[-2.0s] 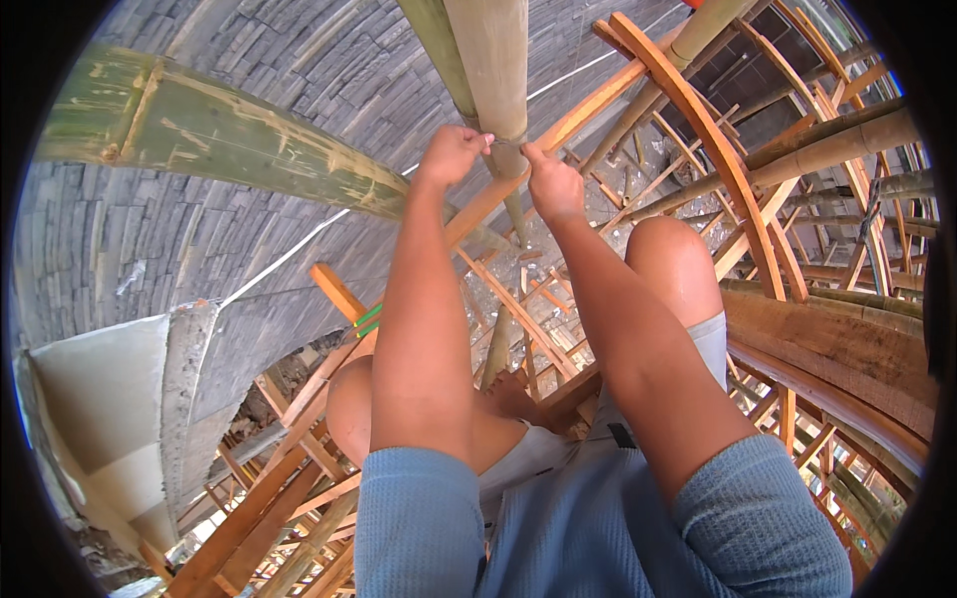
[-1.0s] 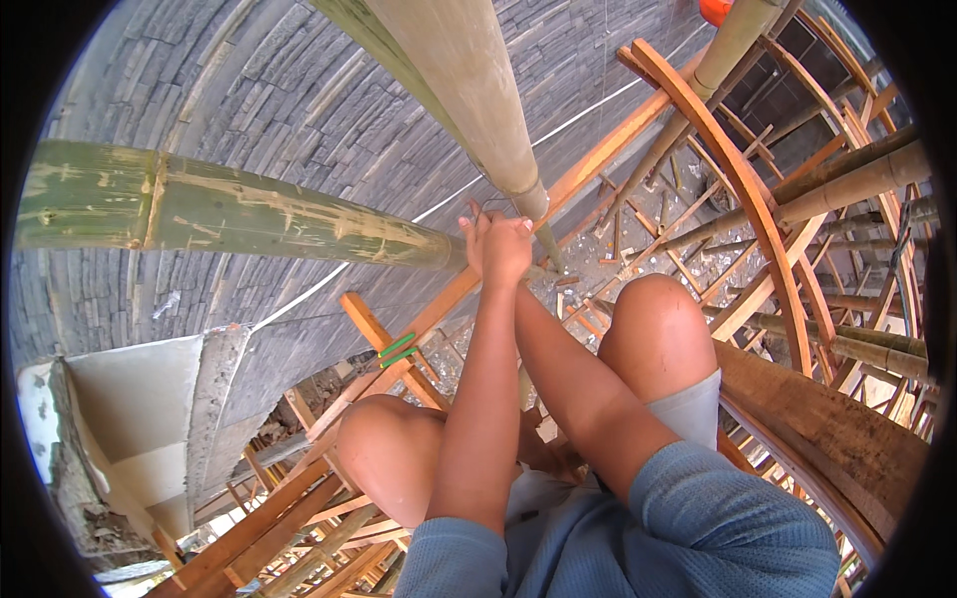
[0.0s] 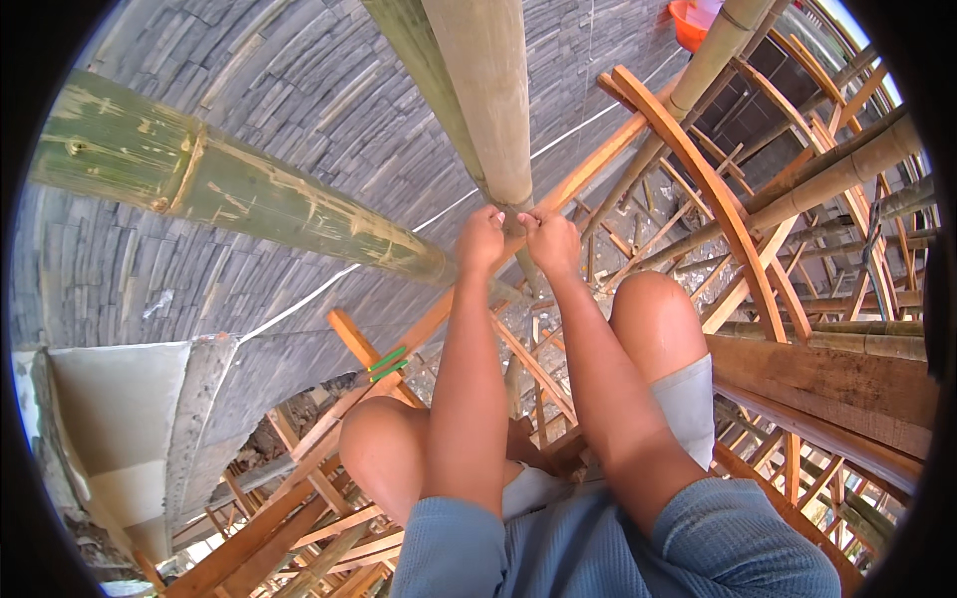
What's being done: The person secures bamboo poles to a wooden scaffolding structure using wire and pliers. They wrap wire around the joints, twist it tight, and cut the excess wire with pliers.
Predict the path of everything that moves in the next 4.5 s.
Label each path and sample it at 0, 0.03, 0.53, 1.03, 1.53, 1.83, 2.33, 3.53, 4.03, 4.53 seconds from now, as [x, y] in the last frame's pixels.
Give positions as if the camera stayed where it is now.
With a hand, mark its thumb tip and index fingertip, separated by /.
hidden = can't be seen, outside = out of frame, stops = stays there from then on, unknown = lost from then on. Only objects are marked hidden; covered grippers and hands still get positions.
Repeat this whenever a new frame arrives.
thin metal tie wire: [513, 211] [515, 209] [509, 201] [521, 208] [520, 225] [516, 222] [500, 208] [490, 233] [514, 257] [488, 224]
left hand: [502, 212]/[499, 216] [501, 213]/[499, 216] [490, 199]/[489, 209] [522, 218]/[515, 211] [514, 217]/[492, 213] [500, 212]/[496, 216] [503, 213]/[505, 225] [484, 249]/[483, 245] [537, 264]/[539, 277] [510, 290]/[490, 277]
right hand: [521, 212]/[527, 210] [526, 213]/[533, 211] [516, 204]/[516, 212] [520, 220]/[485, 230] [542, 262]/[524, 260] [568, 191]/[552, 205] [511, 214]/[517, 213] [509, 224]/[506, 215] stops

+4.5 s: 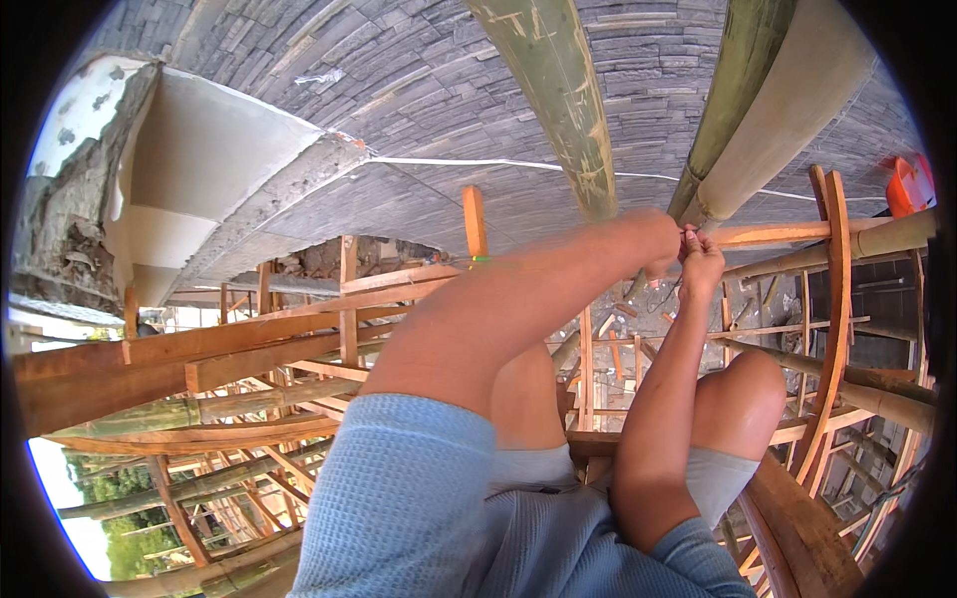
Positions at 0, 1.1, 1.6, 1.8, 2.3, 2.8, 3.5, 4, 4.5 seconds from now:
green-handled pliers: [480, 260] [489, 258] [586, 340] [656, 281] [715, 305] [709, 300] [697, 274] [672, 269] [663, 276]
left hand: [652, 287]/[641, 264] [484, 262]/[489, 256] [585, 318]/[602, 325] [627, 374]/[657, 373] [703, 54]/[676, 38] [689, 237]/[699, 258] [682, 249]/[679, 256] [654, 213]/[650, 220] unknown
right hand: [689, 231]/[686, 226] [628, 220]/[618, 215] [614, 222]/[573, 243] [669, 277]/[640, 288] [699, 314]/[710, 291] [702, 305]/[698, 284] [691, 293]/[699, 274] [658, 277]/[687, 271] [652, 277]/[677, 277]

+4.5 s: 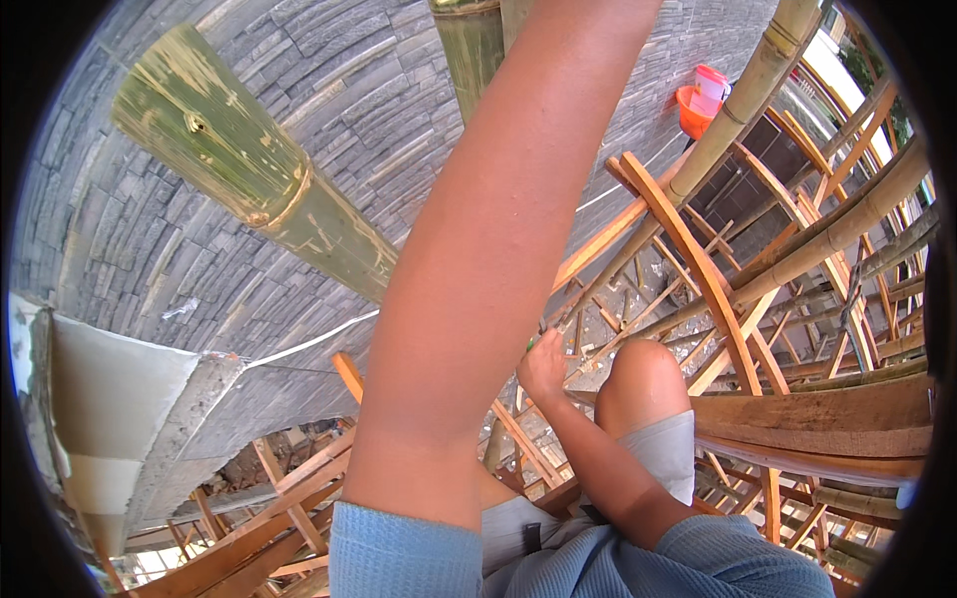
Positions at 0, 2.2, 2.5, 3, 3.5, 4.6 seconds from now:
green-handled pliers: [534, 341] [544, 338] [543, 336] [558, 336] [535, 344] [547, 346]
right hand: [526, 347]/[546, 334] [531, 350]/[533, 343] [533, 347]/[531, 349] [547, 349]/[549, 351] [532, 352]/[526, 341] [542, 360]/[526, 343]

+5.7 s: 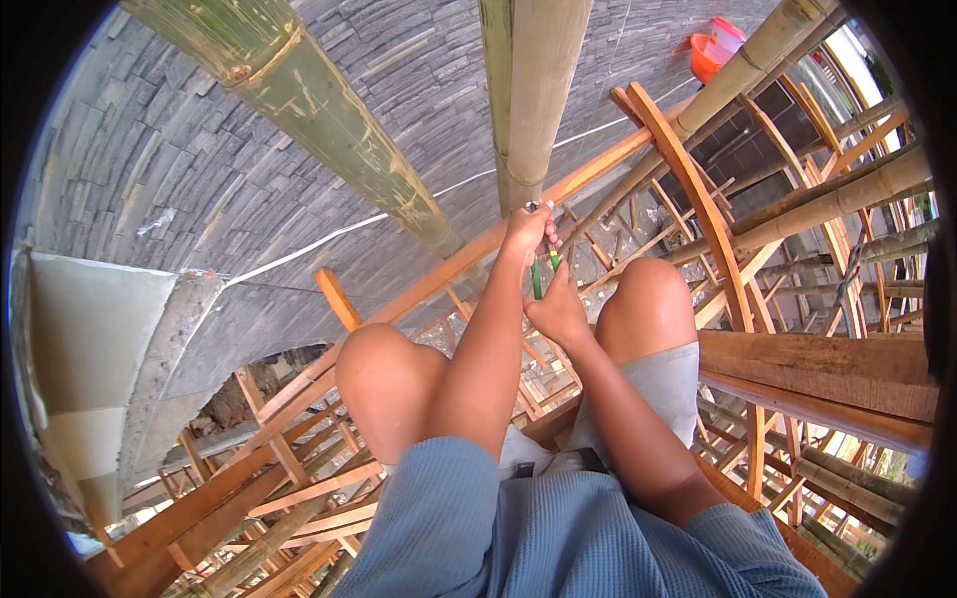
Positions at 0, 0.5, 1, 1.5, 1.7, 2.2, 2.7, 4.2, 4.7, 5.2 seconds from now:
left hand: [551, 199]/[549, 218] [536, 168]/[504, 184] [545, 189]/[571, 204] [543, 212]/[544, 232] [537, 205]/[546, 227] [551, 206]/[550, 220] [535, 194]/[541, 217] [548, 197]/[547, 215] [534, 191]/[545, 212] [548, 192]/[548, 210]
right hand: [528, 293]/[564, 261] [521, 292]/[523, 284] [566, 275]/[549, 266] [526, 288]/[535, 289] [532, 274]/[519, 279] [545, 273]/[577, 255] [535, 272]/[527, 271] [552, 282]/[574, 265] [521, 263]/[526, 266] [537, 282]/[564, 262]

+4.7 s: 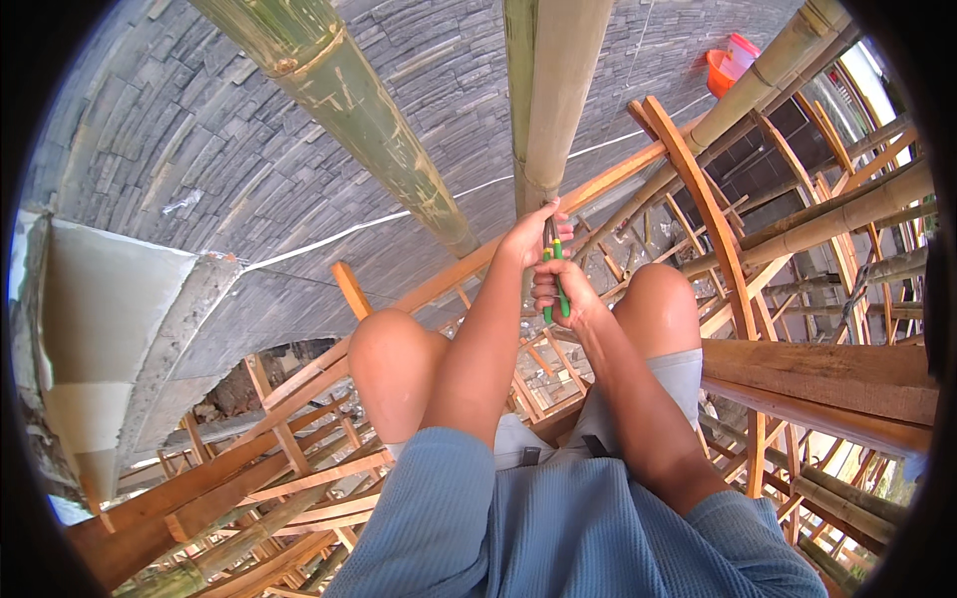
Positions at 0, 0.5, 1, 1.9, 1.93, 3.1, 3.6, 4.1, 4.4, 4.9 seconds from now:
left hand: [556, 197]/[565, 219] [569, 199]/[568, 217] [564, 197]/[565, 211] [569, 206]/[568, 216] [567, 206]/[566, 215] outside unknown
right hand: [540, 265]/[544, 268] [554, 285]/[580, 268] [555, 257]/[556, 259] [552, 270]/[552, 270] [553, 270]/[553, 271] [539, 261]/[545, 265] [554, 256]/[563, 260] [551, 261]/[564, 266] [538, 267]/[547, 272] [550, 259]/[552, 265]

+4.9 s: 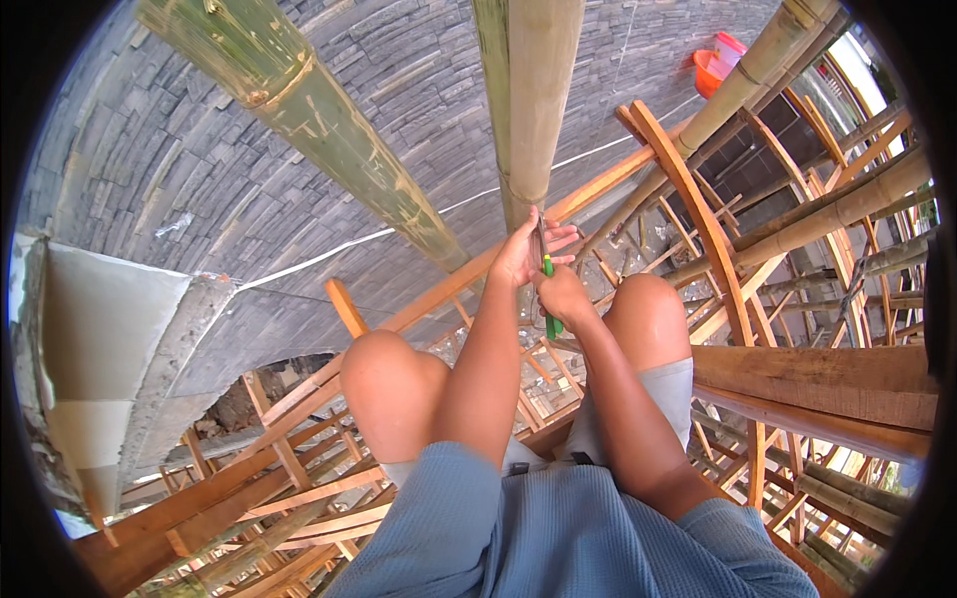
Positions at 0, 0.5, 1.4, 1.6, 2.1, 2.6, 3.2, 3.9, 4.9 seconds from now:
green-handled pliers: [547, 266] [557, 274] [556, 267] [549, 273] [561, 272] [547, 269] [545, 274] [544, 273] [539, 284]
left hand: [533, 210]/[560, 225] [558, 211]/[556, 226] [553, 208]/[554, 229] [555, 213]/[553, 233] [555, 212]/[557, 229] [554, 210]/[557, 226] [557, 215]/[560, 231] [551, 214]/[555, 228] [540, 225]/[547, 251]
right hand: [534, 274]/[537, 279] [542, 295]/[575, 279] [542, 293]/[578, 273] [532, 279]/[543, 289] [540, 290]/[561, 286] [535, 259]/[532, 275] [529, 277]/[529, 284] [537, 268]/[525, 280] [532, 278]/[529, 293]

